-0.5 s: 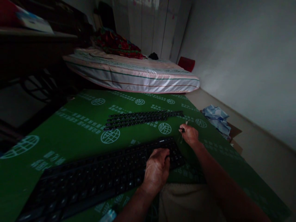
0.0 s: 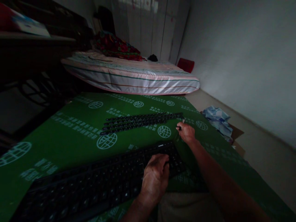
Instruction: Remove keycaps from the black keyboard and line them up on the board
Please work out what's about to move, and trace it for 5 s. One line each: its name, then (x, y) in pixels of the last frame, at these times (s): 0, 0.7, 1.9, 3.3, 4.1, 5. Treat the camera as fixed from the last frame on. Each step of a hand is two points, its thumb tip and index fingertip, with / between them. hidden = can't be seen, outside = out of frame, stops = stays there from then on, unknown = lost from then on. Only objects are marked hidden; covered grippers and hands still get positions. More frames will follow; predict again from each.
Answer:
wire keycap puller with dark handle: (179, 129) (178, 123) (178, 122) (170, 125) (177, 124) (182, 122)
small black keycap: hidden (176, 122) (175, 120) (165, 122) hidden hidden
right hand: (178, 128)/(178, 127) (176, 122)/(177, 121) (177, 121)/(177, 120) (168, 126)/(164, 124) (177, 124)/(173, 122) (179, 120)/(177, 119)

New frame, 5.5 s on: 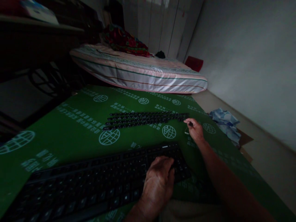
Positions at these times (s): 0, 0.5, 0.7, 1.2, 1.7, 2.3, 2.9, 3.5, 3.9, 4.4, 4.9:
wire keycap puller with dark handle: (191, 125) (203, 127) (212, 141) (198, 159) (190, 156) (186, 155) (188, 155) (191, 155) (195, 157) (197, 160) (205, 157)
left hand: (170, 170)/(176, 164) (170, 169)/(176, 163) (171, 168)/(176, 162) (171, 168)/(177, 162) (171, 169)/(177, 163) (170, 169)/(175, 162) (174, 167)/(179, 154) (175, 166)/(181, 157) (175, 165)/(178, 155) (175, 167)/(178, 155) (175, 164)/(177, 156)
right hand: (187, 122)/(185, 121) (196, 122)/(192, 119) (201, 134)/(193, 135) (186, 157)/(189, 163) (180, 157)/(181, 161) (180, 156)/(179, 155) (181, 156)/(179, 153) (182, 154)/(180, 154) (182, 156)/(178, 158) (183, 157)/(181, 163) (198, 148)/(188, 146)

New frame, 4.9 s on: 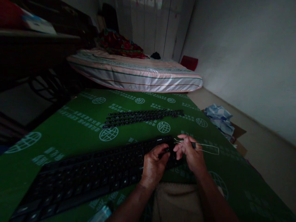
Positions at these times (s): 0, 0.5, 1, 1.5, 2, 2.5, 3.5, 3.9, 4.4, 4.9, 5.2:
wire keycap puller with dark handle: (192, 146) (187, 149) (177, 155) (175, 151) (184, 124) (182, 120) (183, 125) (183, 125) (182, 122) stops
black keycap: (165, 151) (164, 149) (167, 148) (166, 145) hidden hidden hidden hidden hidden hidden hidden
left hand: (167, 154)/(169, 146) (164, 151)/(167, 146) (164, 153)/(167, 146) (164, 152)/(167, 144) (164, 153)/(168, 147) (165, 155)/(169, 149) (166, 156)/(172, 151) stops
right hand: (186, 138)/(178, 138) (180, 142)/(175, 138) (169, 151)/(167, 146) (169, 148)/(168, 143) (180, 126)/(180, 122) (179, 122)/(178, 117) (181, 125)/(179, 121) (181, 124)/(179, 121) (182, 123)/(179, 118) (183, 122)/(179, 117) (184, 123)/(179, 117)

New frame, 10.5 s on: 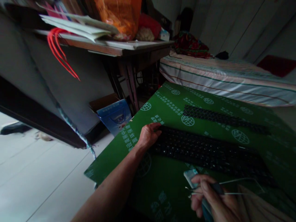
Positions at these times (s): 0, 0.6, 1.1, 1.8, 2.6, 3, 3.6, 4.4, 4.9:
wire keycap puller with dark handle: (216, 189) (190, 157) (176, 147) (170, 148) (166, 142) (165, 142) (167, 144) (176, 140) (177, 140)
left hand: (159, 132)/(162, 125) (161, 134)/(164, 130) (161, 134)/(165, 133) (160, 134)/(163, 135) (154, 145)/(160, 150) (158, 150)/(160, 151) (163, 148)/(165, 152) (164, 149)/(170, 144) (162, 148)/(167, 145)
right hand: (202, 177)/(192, 182) (179, 157)/(179, 154) (166, 149)/(169, 147) (162, 152)/(165, 153) (162, 145)/(160, 146) (161, 146)/(159, 144) (164, 144)/(160, 144) (169, 140)/(167, 144) (170, 140)/(168, 144)

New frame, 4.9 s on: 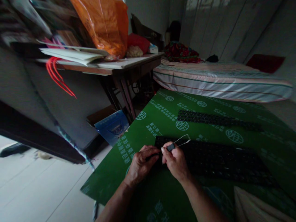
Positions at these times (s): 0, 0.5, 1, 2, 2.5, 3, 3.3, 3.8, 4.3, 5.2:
wire keycap puller with dark handle: (171, 147) (171, 147) (174, 149) (165, 156) (185, 130) (185, 124) stops
wide black keycap: (154, 155) (153, 154) (149, 151) (154, 151) (177, 130) (180, 124) stops
left hand: (157, 156)/(162, 153) (156, 156)/(159, 153) (155, 153)/(152, 146) (155, 155)/(155, 151) stops
right hand: (163, 148)/(163, 152) (163, 148)/(163, 151) (165, 145)/(165, 149) (162, 154)/(154, 151) (179, 133)/(178, 128) (181, 126)/(179, 121) (181, 125)/(179, 120) stops

